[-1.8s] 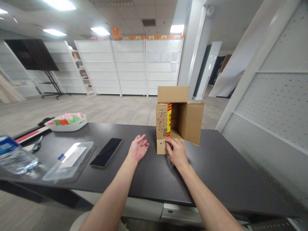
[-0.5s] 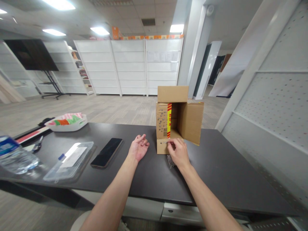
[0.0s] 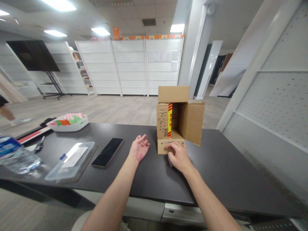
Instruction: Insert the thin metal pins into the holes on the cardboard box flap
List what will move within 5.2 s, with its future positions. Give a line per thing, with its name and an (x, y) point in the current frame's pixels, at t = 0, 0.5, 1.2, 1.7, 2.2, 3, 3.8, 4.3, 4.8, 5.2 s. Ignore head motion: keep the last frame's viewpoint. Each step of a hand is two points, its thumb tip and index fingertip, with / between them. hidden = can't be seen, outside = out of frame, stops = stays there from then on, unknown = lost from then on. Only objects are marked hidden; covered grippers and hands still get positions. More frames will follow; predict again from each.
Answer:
thin metal pin: hidden hidden hidden hidden hidden (166, 150) (172, 141) stops
right hand: (172, 153)/(167, 150) (171, 158)/(166, 157) (170, 159)/(164, 159) (168, 161)/(163, 163) (166, 161)/(162, 164) (167, 151)/(166, 152) (173, 144)/(173, 140) (173, 143)/(173, 142) stops

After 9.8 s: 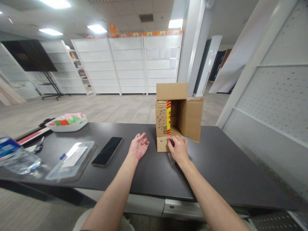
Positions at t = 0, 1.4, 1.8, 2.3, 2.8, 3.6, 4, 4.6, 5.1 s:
thin metal pin: hidden hidden hidden hidden hidden (161, 153) (167, 144) (171, 140) (172, 139)
right hand: (170, 141)/(168, 141) (171, 155)/(164, 150) (169, 154)/(163, 151) (169, 157)/(162, 157) (165, 158)/(162, 162) (165, 153)/(163, 154) (168, 146)/(168, 146) (173, 141)/(173, 142) (173, 141)/(174, 140)

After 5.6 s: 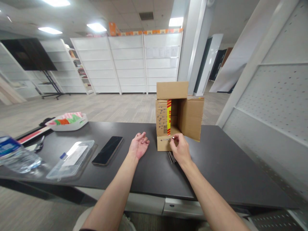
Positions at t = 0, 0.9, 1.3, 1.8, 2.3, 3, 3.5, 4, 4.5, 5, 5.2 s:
right hand: (173, 140)/(173, 139) (170, 139)/(168, 138) (170, 139)/(167, 139) (171, 139)/(170, 139) (172, 139)/(170, 140) (171, 140)/(170, 141) (171, 142)/(170, 143) (169, 148)/(166, 147) (168, 150)/(165, 150) (167, 152)/(164, 151) (169, 153)/(165, 152)

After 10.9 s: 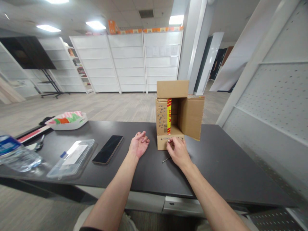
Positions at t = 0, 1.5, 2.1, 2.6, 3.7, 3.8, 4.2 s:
thin metal pin: (169, 141) (176, 135) (174, 136) (174, 135) (170, 136) stops
right hand: (169, 143)/(169, 144) (176, 137)/(177, 132) (174, 138)/(174, 135) (175, 137)/(174, 135) (172, 138)/(168, 135) (171, 138)/(168, 137) (171, 138)/(168, 138)

